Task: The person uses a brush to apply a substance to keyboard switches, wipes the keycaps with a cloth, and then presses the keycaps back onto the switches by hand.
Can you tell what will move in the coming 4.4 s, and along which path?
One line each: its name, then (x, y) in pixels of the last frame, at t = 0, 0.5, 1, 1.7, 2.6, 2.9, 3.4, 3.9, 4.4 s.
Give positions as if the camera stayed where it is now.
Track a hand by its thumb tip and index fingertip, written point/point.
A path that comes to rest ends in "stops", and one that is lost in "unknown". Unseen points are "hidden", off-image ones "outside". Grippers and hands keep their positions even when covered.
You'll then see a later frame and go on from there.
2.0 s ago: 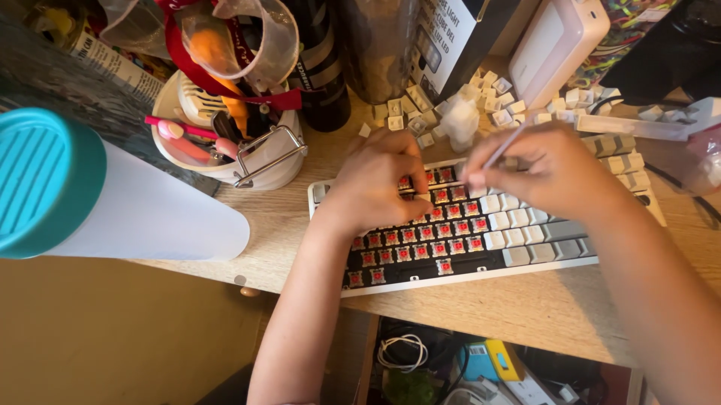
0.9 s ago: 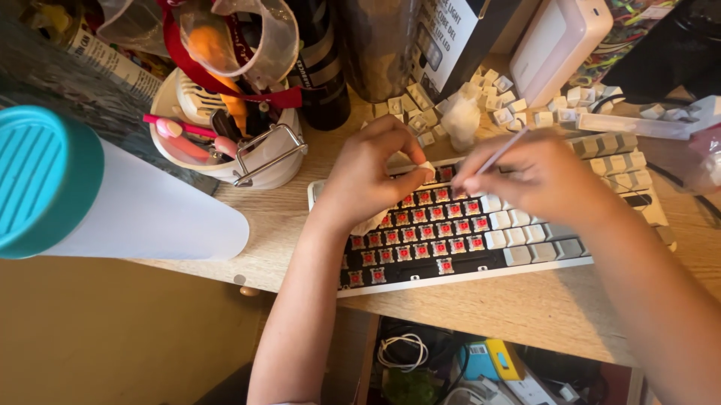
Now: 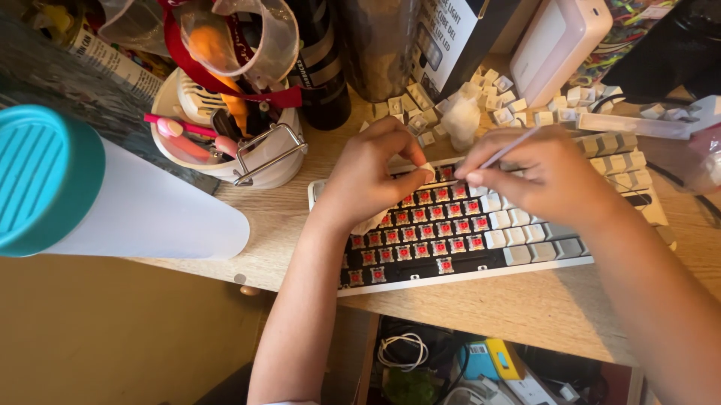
thin pink-handled brush: (498, 156) (500, 128) (468, 239) (473, 252) stops
white keycap: (428, 172) (427, 160) (400, 136) (427, 133) (465, 128) (468, 128) (474, 128) (480, 128) hidden
white wet wipe: (461, 117) (461, 117) (461, 117) (457, 111) (479, 116) (493, 119) (491, 142) (519, 121) (497, 151)
crumpled off-white tissue: (368, 224) (367, 223) (375, 207) (431, 193) (443, 209) (441, 209) (438, 206) (440, 212) (441, 213)
left hand: (425, 173)/(416, 165) (429, 163)/(418, 156) (397, 148)/(405, 123) (426, 146)/(426, 117) (464, 132)/(472, 105) (476, 138)/(479, 110) (475, 141)/(477, 110) (485, 141)/(480, 114) (481, 147)/(483, 126)
right hand: (470, 183)/(463, 183) (485, 137)/(480, 117) (445, 222)/(444, 207) (475, 172)/(451, 137) (477, 124)/(488, 102) (499, 111)/(507, 100) (485, 135)/(487, 118) (519, 107)/(524, 87) (484, 139)/(504, 120)

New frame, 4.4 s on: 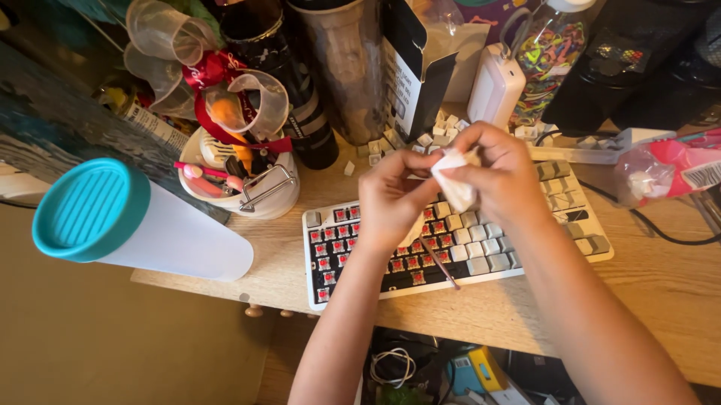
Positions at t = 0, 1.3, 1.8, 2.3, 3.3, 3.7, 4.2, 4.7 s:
white wet wipe: (455, 179) (474, 166) (462, 188) (473, 174) (454, 154) (444, 158) (463, 151) (461, 140)
left hand: (440, 176)/(438, 160) (439, 173)/(432, 156) (433, 172)/(440, 150) (430, 165)/(440, 143) (432, 172)/(431, 156) (430, 173)/(426, 158) (443, 167)/(434, 156) (444, 163)/(437, 153)
right hand: (443, 170)/(455, 155) (468, 155)/(474, 140) (448, 176)/(456, 163) (463, 153)/(472, 139) (452, 163)/(458, 148) (441, 171)/(438, 157) (452, 154)/(451, 140) (458, 147)/(460, 132)

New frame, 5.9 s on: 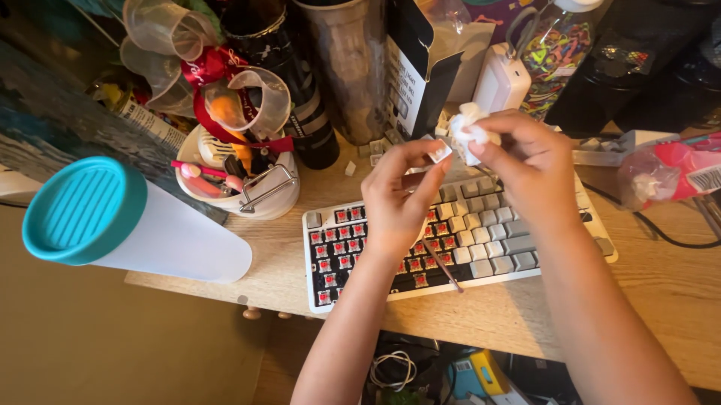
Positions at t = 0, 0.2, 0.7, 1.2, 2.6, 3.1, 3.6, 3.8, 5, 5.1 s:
white keycap: (439, 152) (445, 158) (441, 165) hidden hidden hidden (422, 151) (411, 145) hidden hidden
white wet wipe: (470, 132) (474, 145) (453, 155) (447, 164) (452, 162) (450, 171) (443, 170) hidden hidden hidden
crumpled off-white tissue: (421, 230) (421, 229) (421, 227) (420, 225) (423, 229) (415, 226) (412, 226) (411, 223) (453, 159) (457, 157)
left hand: (441, 165)/(434, 145) (444, 168)/(438, 143) (430, 173)/(435, 153) (439, 182)/(440, 155) (440, 163)/(445, 153) (430, 158)/(435, 144) (402, 151)/(423, 134) (393, 146)/(412, 130) (441, 174)/(441, 159) (441, 172)/(441, 157)
right hand: (473, 144)/(477, 128) (469, 158)/(474, 131) (446, 166)/(454, 165) (449, 172)/(458, 164) (452, 157)/(459, 155) (462, 160)/(457, 160) (448, 157)/(453, 145) (427, 185)/(434, 158) (449, 165)/(453, 149) (446, 168)/(452, 151)

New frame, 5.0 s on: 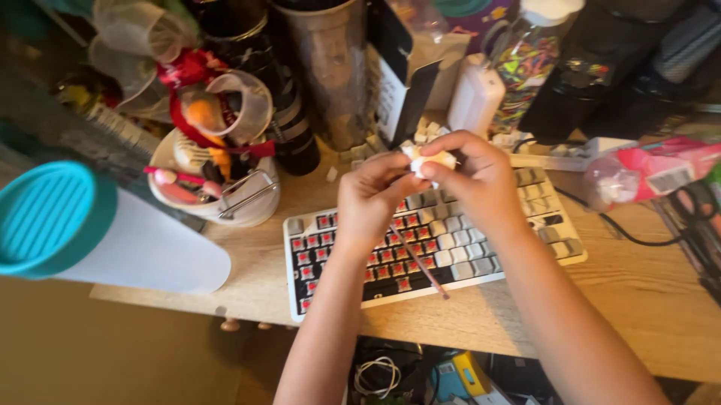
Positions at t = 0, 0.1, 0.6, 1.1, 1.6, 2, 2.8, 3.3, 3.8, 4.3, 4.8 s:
crumpled off-white tissue: (428, 162) (432, 160) (426, 161) (420, 163) (416, 168) (424, 169) (432, 155) (431, 177) (423, 169) stops
left hand: (416, 177)/(417, 162) (417, 175)/(417, 160) (426, 180)/(420, 163) (401, 163)/(406, 162) (396, 168)/(402, 169) (401, 161)/(403, 148) (412, 168)/(411, 149) (418, 192)/(413, 149) (420, 180)/(398, 146) (427, 179)/(402, 152) (423, 174)/(398, 155)
right hand: (424, 168)/(427, 152) (421, 170)/(426, 154) (431, 157)/(430, 151) (426, 164)/(428, 157) (423, 168)/(427, 163) (424, 172)/(432, 164) (437, 155)/(443, 145) (435, 176)/(440, 169) (422, 170)/(429, 164) (431, 160)/(435, 156) (432, 163)/(438, 153)

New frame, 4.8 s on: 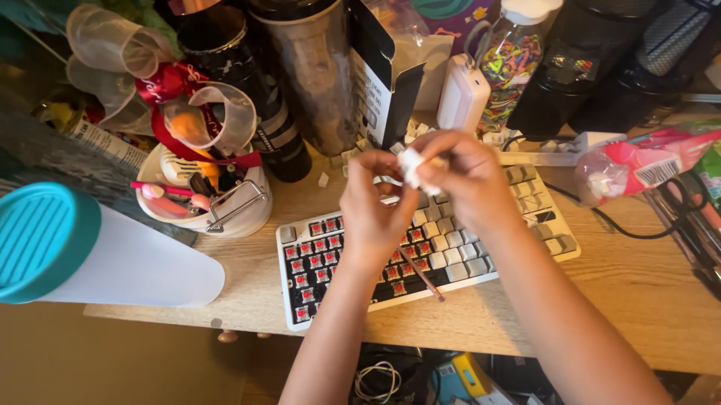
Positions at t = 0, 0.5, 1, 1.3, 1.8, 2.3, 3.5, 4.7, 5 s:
white keycap: hidden (411, 168) (412, 166) (413, 164) (385, 155) (395, 159) hidden (395, 158) (403, 166)
crumpled off-white tissue: (418, 170) (432, 148) (432, 154) (445, 142) (423, 132) (420, 168) (409, 181) (438, 151) (429, 164)
left hand: (414, 179)/(389, 161) (414, 177)/(384, 157) (436, 189)/(418, 152) (416, 174)/(406, 156) (366, 158)/(389, 148) (384, 158)/(400, 156) (404, 169)/(404, 173) (376, 158)/(392, 146) (396, 165)/(403, 156)
right hand: (423, 167)/(429, 157) (434, 149)/(438, 143) (432, 148)/(438, 144) (450, 137)/(455, 131) (429, 155)/(420, 140) (415, 168)/(413, 158) (418, 178)/(415, 167) (437, 151)/(435, 141) (420, 166)/(422, 153)

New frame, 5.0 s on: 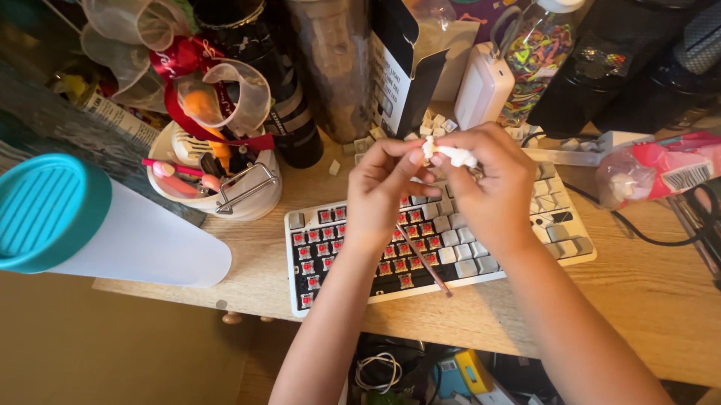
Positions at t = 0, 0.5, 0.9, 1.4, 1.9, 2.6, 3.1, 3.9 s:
thin pink-handled brush: (422, 259) (422, 259) (422, 259) (422, 259) (422, 259) (431, 173) (441, 187) (423, 168)
crumpled off-white tissue: (449, 154) (446, 167) (442, 148) (407, 167) (382, 177) (359, 180) (375, 177) (392, 183)
left hand: (415, 154)/(422, 145) (421, 156)/(423, 153) (406, 159)/(407, 155) (381, 170)/(371, 178) (394, 183)/(385, 156) (366, 187)/(375, 173) (378, 188)/(387, 175) (385, 195)/(396, 184)
right hand: (440, 156)/(444, 143) (436, 170)/(435, 161) (441, 157)/(434, 142) (409, 166)/(413, 146) (402, 169)/(395, 163) (437, 186)/(434, 174) (434, 202)/(433, 199) (415, 189)/(416, 186)

